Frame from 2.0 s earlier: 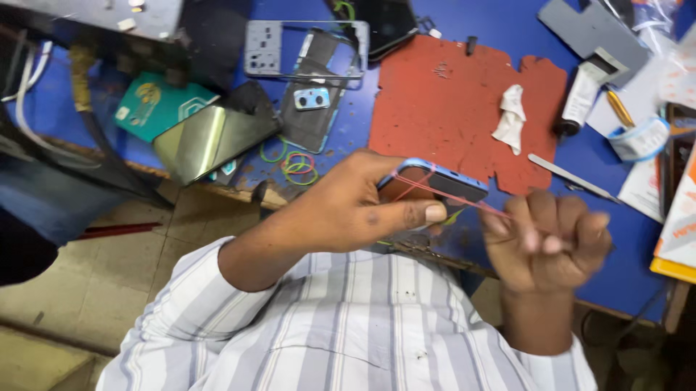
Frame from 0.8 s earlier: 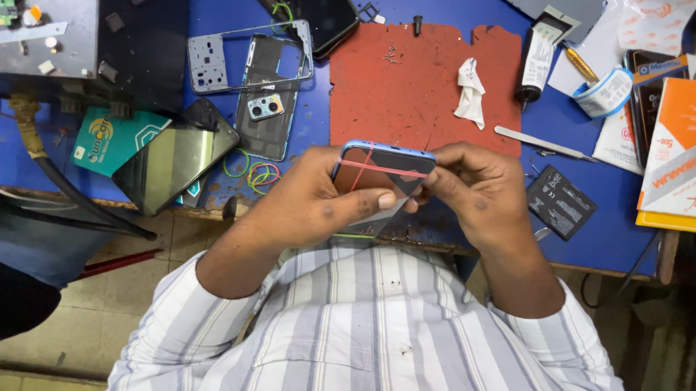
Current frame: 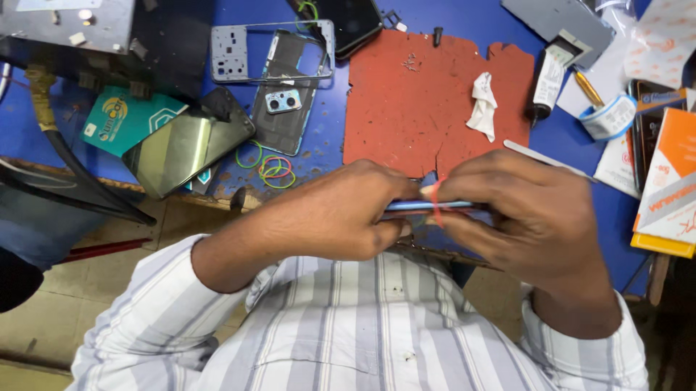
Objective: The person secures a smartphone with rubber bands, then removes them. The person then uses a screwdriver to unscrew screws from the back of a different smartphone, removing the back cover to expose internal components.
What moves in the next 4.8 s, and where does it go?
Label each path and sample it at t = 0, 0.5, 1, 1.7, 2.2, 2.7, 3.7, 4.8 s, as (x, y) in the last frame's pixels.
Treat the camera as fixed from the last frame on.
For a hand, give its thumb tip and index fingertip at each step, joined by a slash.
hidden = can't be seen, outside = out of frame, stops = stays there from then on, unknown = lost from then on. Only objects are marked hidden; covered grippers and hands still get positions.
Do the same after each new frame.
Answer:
blue smartphone: (430, 207) (397, 139) (427, 181) (453, 214) (446, 169) (420, 174) (440, 171) (425, 207)
pink rubber band: (437, 202) (473, 173) (449, 169) (523, 180) (474, 159) (426, 178) (420, 185) (422, 201)
green rubber band: (420, 195) (420, 195) (420, 195) (420, 195) (420, 195) (444, 192) (493, 185) (426, 205)
left hand: (399, 226)/(422, 215) (399, 176)/(411, 166) (409, 209)/(407, 179) (442, 242)/(462, 200) (433, 180)/(437, 165) (392, 154)/(443, 142) (414, 209)/(444, 162) (379, 217)/(384, 206)
right hand: (422, 216)/(429, 182) (599, 173)/(565, 212) (466, 256)/(457, 203) (518, 226)/(509, 174) (507, 180)/(533, 168) (457, 198)/(457, 197) (503, 190)/(503, 175) (429, 230)/(444, 189)

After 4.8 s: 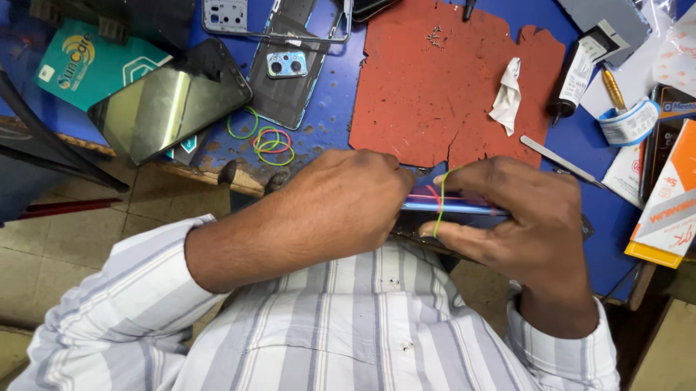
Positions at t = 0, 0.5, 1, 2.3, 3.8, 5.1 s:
blue smartphone: (435, 203) (434, 82) (482, 185) (477, 171) (457, 149) (499, 155)
pink rubber band: (433, 195) (423, 102) (429, 186) (443, 182) (462, 146) (478, 169)
green rubber band: (440, 203) (443, 171) (554, 145) (468, 210) (450, 165) (476, 181)
left hand: (385, 208)/(390, 197) (422, 146)/(427, 151) (435, 204)/(455, 175) (433, 208)/(454, 191) (427, 130)/(469, 135) (463, 198)/(471, 146)
right hand: (436, 227)/(459, 187) (513, 241)/(510, 240) (657, 210)/(605, 108) (560, 227)/(537, 239) (483, 184)/(488, 178) (479, 187)/(587, 187)

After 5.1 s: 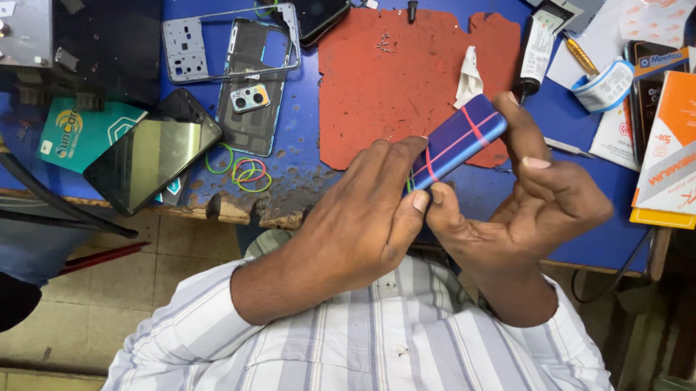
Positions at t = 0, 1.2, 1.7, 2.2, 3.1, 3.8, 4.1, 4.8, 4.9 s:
blue smartphone: (446, 149) (442, 158) (428, 162) (448, 147) (434, 147) (398, 176) (372, 147) (45, 233) (60, 234)
pink rubber band: (430, 165) (442, 157) (428, 152) (438, 154) (457, 155) (397, 179) (373, 190) (110, 251) (119, 250)
green rubber band: (411, 180) (425, 181) (420, 177) (421, 174) (432, 150) (402, 187) (371, 170) (243, 198) (228, 202)
left hand: (419, 196)/(421, 144) (388, 146)/(441, 152) (368, 135)/(446, 187) (427, 218)/(432, 121) (388, 169)/(394, 131) (382, 179)/(382, 155) (322, 134)/(356, 101) (74, 233)/(80, 191) (87, 235)/(93, 195)
right hand: (435, 183)/(535, 165) (460, 197)/(477, 193) (464, 202)/(481, 191) (448, 187)/(469, 178) (494, 156)/(530, 138) (434, 187)/(429, 160) (406, 175)/(442, 97) (258, 178)/(254, 166) (229, 186)/(223, 166)

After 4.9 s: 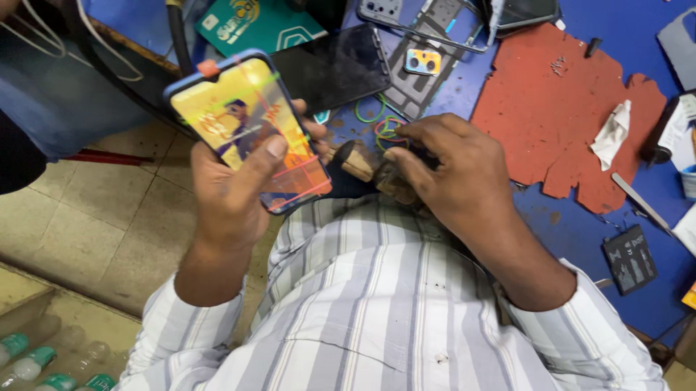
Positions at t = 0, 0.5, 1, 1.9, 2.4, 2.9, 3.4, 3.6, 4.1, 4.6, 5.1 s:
blue smartphone: (250, 130) (329, 132) (412, 140) (449, 138) (471, 159) (474, 151) (499, 174) (516, 208) (504, 219) (483, 187) (467, 188)
pink rubber band: (294, 168) (342, 171) (412, 179) (434, 183) hidden hidden hidden hidden hidden (463, 218) (452, 216)
green rubber band: (418, 164) (330, 152) hidden hidden hidden hidden hidden hidden hidden (471, 199) (460, 198)
green rubber band: hidden (443, 61) (504, 133) (540, 171) (581, 137) (544, 184) (460, 204) (542, 231) (520, 223) (487, 173) (480, 172)
left hand: (280, 142)/(289, 105) (342, 146)/(365, 112) (424, 159)/(442, 123) (469, 155)/(488, 132) (496, 179)/(508, 145) (493, 174)/(518, 144) (493, 202)/(512, 171) (534, 243)/(553, 211) (482, 202)/(493, 180) (468, 135)/(512, 156) (443, 142)/(494, 142)
right hand: (396, 148)/(403, 127) (448, 74)/(451, 69) (527, 141)/(522, 141) outside/(689, 247) outside/(630, 85) (646, 204)/(619, 226) (480, 254)/(495, 231) (629, 257)/(608, 247) (486, 226)/(530, 201) (544, 188)/(548, 178) (523, 192)/(525, 188)

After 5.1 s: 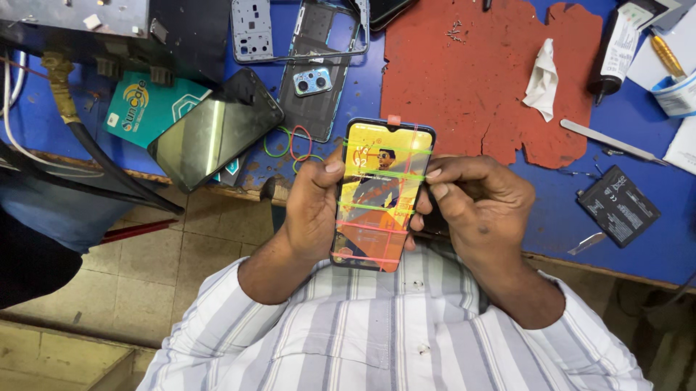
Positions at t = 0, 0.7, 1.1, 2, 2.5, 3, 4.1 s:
blue smartphone: (381, 195) (373, 158) (381, 166) (229, 186) (175, 185) (281, 190) (398, 209)
pink rubber band: (373, 228) (388, 191) (339, 192) (229, 196) (179, 188) (280, 193) (394, 214)
green rubber band: (376, 207) (385, 171) (338, 184) (234, 213) (191, 205) hidden hidden
green rubber band: (386, 176) (367, 146) (357, 146) (255, 198) (209, 222) hidden hidden
yellow-green rubber band: (307, 163) (307, 163) (307, 163) (307, 163) (300, 168) (351, 148) (487, 160)
left hand: (333, 162)/(400, 138) (364, 160)/(360, 98) (388, 174)/(318, 76) (251, 225)/(256, 196) (193, 193)/(210, 166) (291, 202)/(309, 172) (406, 218)/(413, 188)
right hand: (437, 183)/(435, 179) (414, 190)/(410, 165) (427, 179)/(404, 164) (286, 134)/(274, 100) (308, 184)/(315, 173) (363, 160)/(369, 138) (476, 207)/(557, 88)

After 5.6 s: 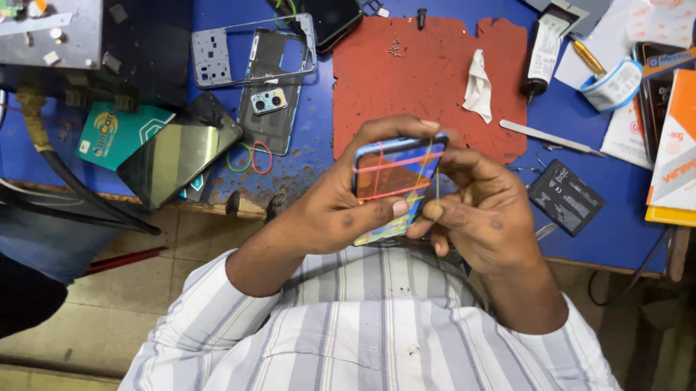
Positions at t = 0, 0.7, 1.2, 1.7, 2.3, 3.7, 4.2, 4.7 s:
blue smartphone: (394, 187) (447, 208) (456, 139) (412, 138) (403, 115) hidden hidden hidden
pink rubber band: (394, 192) (439, 212) (499, 138) (438, 154) (426, 135) hidden hidden hidden
green rubber band: hidden hidden (471, 137) (420, 150) (413, 126) hidden hidden hidden
green rubber band: hidden hidden (429, 134) (399, 133) (391, 110) hidden hidden hidden
yellow-green rubber band: (430, 168) (468, 213) (447, 145) (407, 158) (380, 129) hidden hidden hidden
glue tube: (545, 52) (545, 52) (545, 52) (545, 52) (545, 52) (545, 52) (398, 133) (327, 151)
left hand: (404, 202)/(411, 136) (454, 227)/(479, 136) (410, 141)/(416, 115) (379, 137)/(382, 91) (334, 110)/(356, 85) (197, 171)/(213, 170) (368, 147)/(339, 60) (328, 139)/(335, 128)
right hand: (439, 203)/(438, 153) (490, 195)/(486, 165) (489, 166)/(558, 117) (410, 182)/(441, 112) (391, 167)/(437, 87) unknown

